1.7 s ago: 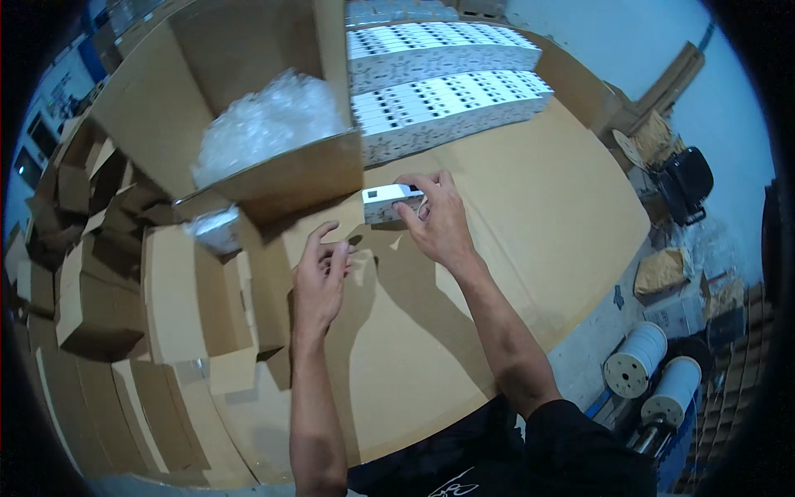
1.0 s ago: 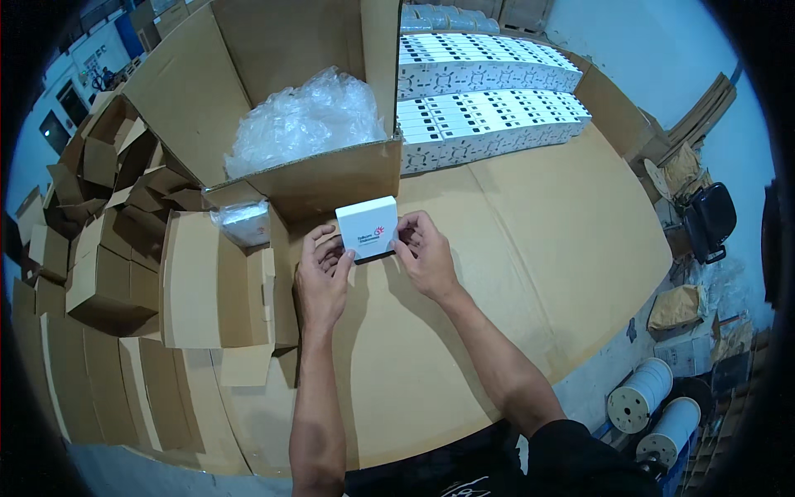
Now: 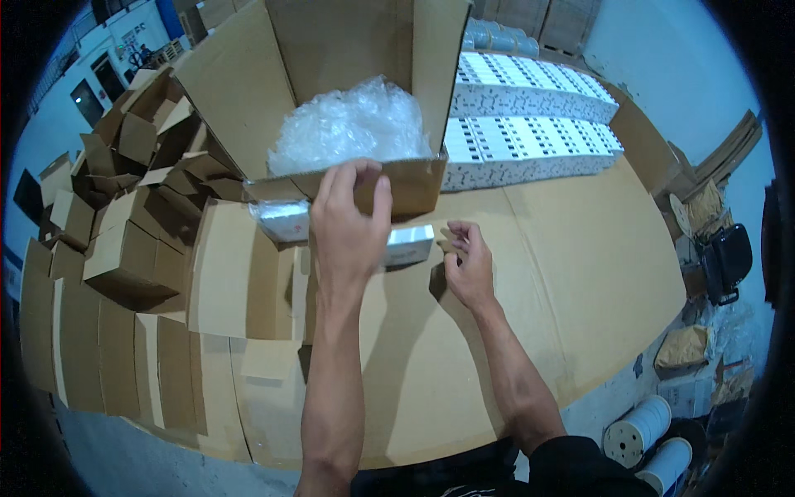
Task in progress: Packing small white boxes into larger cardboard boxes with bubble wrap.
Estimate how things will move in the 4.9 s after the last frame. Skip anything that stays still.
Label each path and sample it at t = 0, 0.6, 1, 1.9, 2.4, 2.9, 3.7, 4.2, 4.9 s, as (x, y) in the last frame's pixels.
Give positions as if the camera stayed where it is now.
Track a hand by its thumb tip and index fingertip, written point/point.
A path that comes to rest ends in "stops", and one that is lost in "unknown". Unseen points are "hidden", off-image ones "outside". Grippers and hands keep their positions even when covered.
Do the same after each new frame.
clear plastic bag: hidden hidden hidden (361, 83) (348, 26) (410, 285) (416, 306) (398, 293) (407, 302)
left hand: (378, 179)/(370, 167) (360, 101)/(344, 81) (368, 93)/(348, 90) (371, 79)/(355, 77) (342, 6)/(339, 17) (389, 249)/(381, 252) (377, 280)/(382, 286) (361, 276)/(374, 281) (370, 274)/(373, 283)
right hand: (455, 253)/(455, 226) (449, 253)/(450, 233) (447, 252)/(447, 233) (449, 254)/(446, 239) (450, 251)/(448, 239) (456, 259)/(449, 254) (432, 285)/(437, 275) (463, 258)/(465, 251) (425, 300)/(416, 280)

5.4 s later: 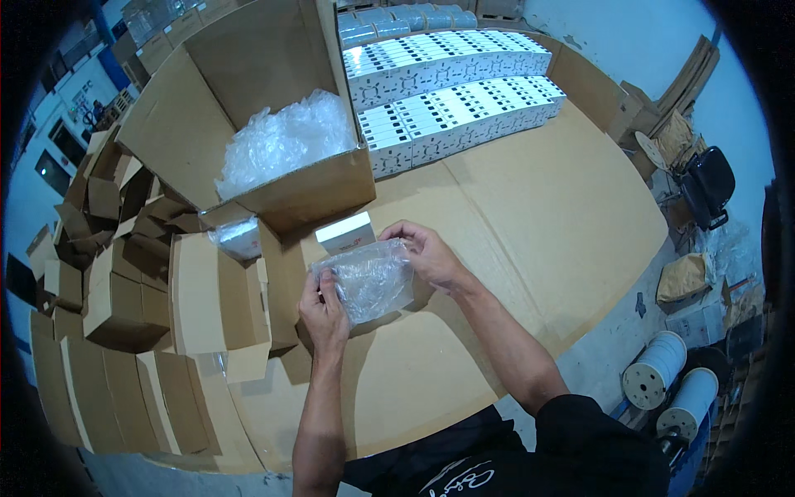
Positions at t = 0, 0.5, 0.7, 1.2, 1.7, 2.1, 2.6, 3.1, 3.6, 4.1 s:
clear plastic bag: (368, 281) (366, 265) (362, 255) (371, 239) (395, 282) (382, 298) (369, 272) (374, 263) (346, 277) (369, 281)
left hand: (328, 269)/(333, 272) (318, 262)/(328, 259) (316, 263)/(326, 258) (370, 274)/(361, 263) (334, 274)/(345, 270) (366, 289)/(364, 279) (351, 278)/(337, 264) (362, 302)/(347, 269) (301, 269)/(315, 279) (326, 270)/(330, 270)
right hand: (386, 250)/(381, 245) (411, 225)/(406, 222) (397, 241)/(397, 233) (401, 236)/(399, 231) (422, 254)/(416, 255) (393, 274)/(388, 272) (386, 270)/(384, 253) (405, 237)/(398, 226) (379, 262)/(386, 263) (402, 237)/(402, 253)

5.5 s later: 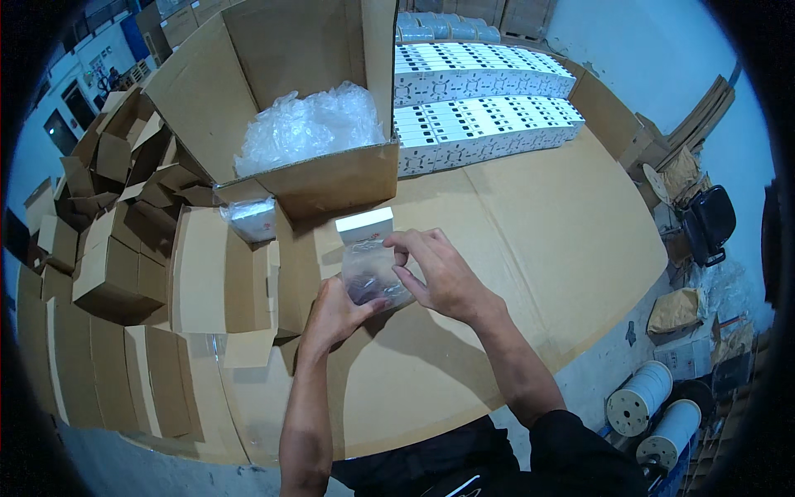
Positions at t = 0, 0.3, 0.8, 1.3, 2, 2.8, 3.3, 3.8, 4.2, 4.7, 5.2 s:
small white box with red logo: (365, 227) (365, 227) (365, 227) (365, 227) (373, 216) (374, 210) (371, 247) (366, 259) (361, 257) (365, 267) (361, 264)
clear plastic bag: (376, 275) (374, 272) (392, 287) (375, 271) (373, 272) (368, 272) (370, 272) (371, 271) (365, 264) (364, 265) (354, 261)
left hand: (385, 303)/(373, 281) (381, 299)/(369, 273) (393, 318)/(381, 283) (380, 311)/(364, 278) (373, 294)/(359, 271) (368, 291)/(355, 270) (370, 285)/(354, 264) (351, 265)/(351, 260) (341, 258)/(344, 252) (323, 258)/(330, 249) (307, 259)/(318, 246)
right hand: (398, 273)/(388, 253) (399, 267)/(389, 255) (393, 273)/(379, 269) (402, 216)/(389, 191) (395, 220)/(389, 204) (413, 207)/(418, 205) (398, 227)/(403, 223) (390, 230)/(391, 222) (378, 241)/(368, 242) (390, 227)/(370, 231) (371, 268)/(367, 225)

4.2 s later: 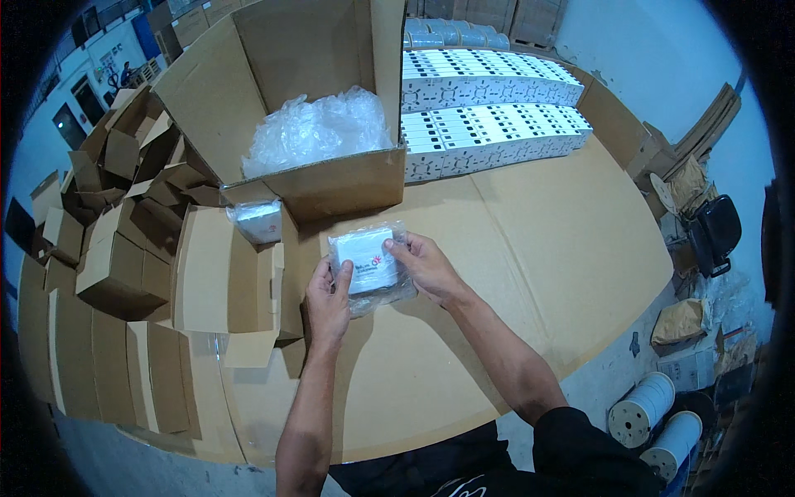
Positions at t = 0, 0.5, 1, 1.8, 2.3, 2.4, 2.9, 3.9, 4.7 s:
small white box with red logo: (366, 261) (369, 271) (366, 268) (369, 272) (371, 271) (372, 271) (371, 271) (370, 270) (260, 203)
clear plastic bag: (370, 268) (368, 270) (358, 265) (365, 272) (365, 271) (366, 271) (365, 272) (369, 273) (253, 204)
left hand: (346, 262)/(349, 256) (328, 261)/(336, 252) (312, 261)/(323, 249) (354, 269)/(351, 260) (350, 263)/(342, 267) (350, 262)/(342, 266) (342, 270)/(331, 273) (369, 276)/(361, 257) (386, 380)/(356, 342)
right hand: (383, 246)/(373, 246) (396, 232)/(376, 236) (376, 272)/(372, 229) (385, 264)/(378, 254) (385, 256)/(384, 236) (391, 259)/(384, 232) (388, 269)/(377, 254) (390, 269)/(379, 250) (300, 200)/(301, 184)

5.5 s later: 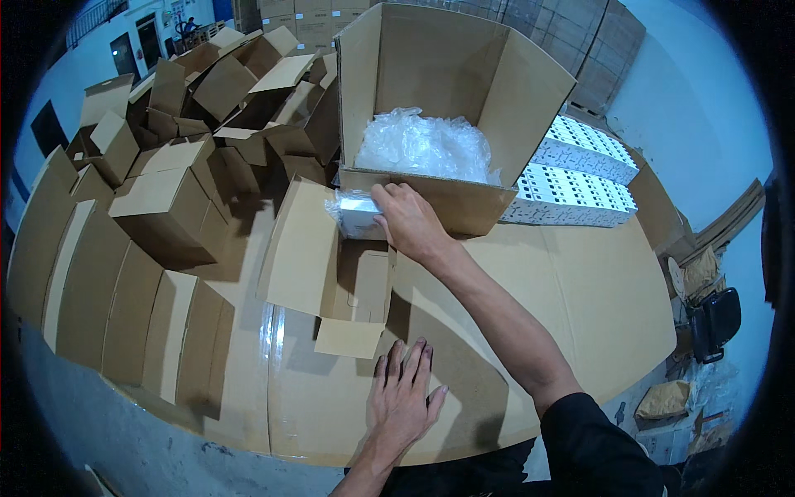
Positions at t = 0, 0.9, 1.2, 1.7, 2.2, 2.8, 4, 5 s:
small white box with red logo: hidden hidden hidden (616, 224) (620, 236) (498, 252) (467, 253) (475, 252)
right hand: (378, 219)/(381, 205) (558, 245)/(562, 223) (605, 231)/(612, 214) (612, 231)/(623, 215) (619, 245)/(624, 235) (495, 264)/(502, 246) (484, 274)/(487, 243) (485, 272)/(486, 254)

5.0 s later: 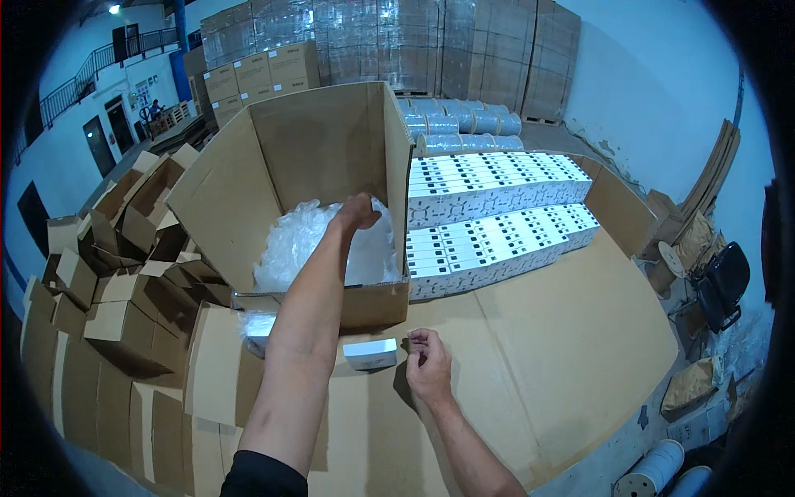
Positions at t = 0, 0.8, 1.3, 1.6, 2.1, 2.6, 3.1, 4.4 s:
clear plastic bag: hidden (340, 155) (375, 388) (377, 393) (374, 392) (400, 385) (398, 389) (376, 405)
left hand: (377, 216)/(371, 201) (310, 150)/(304, 158) (345, 371)/(347, 372) (366, 387)/(365, 383) (365, 388)/(363, 382) (348, 380)/(352, 382) (374, 398)/(362, 381) (351, 384)/(360, 390)
right hand: (419, 353)/(416, 334) (420, 342)/(420, 332) (392, 394)/(403, 362) (395, 387)/(395, 380) (417, 369)/(416, 368) (432, 361)/(428, 372) (431, 362)/(425, 376) (391, 392)/(395, 391)

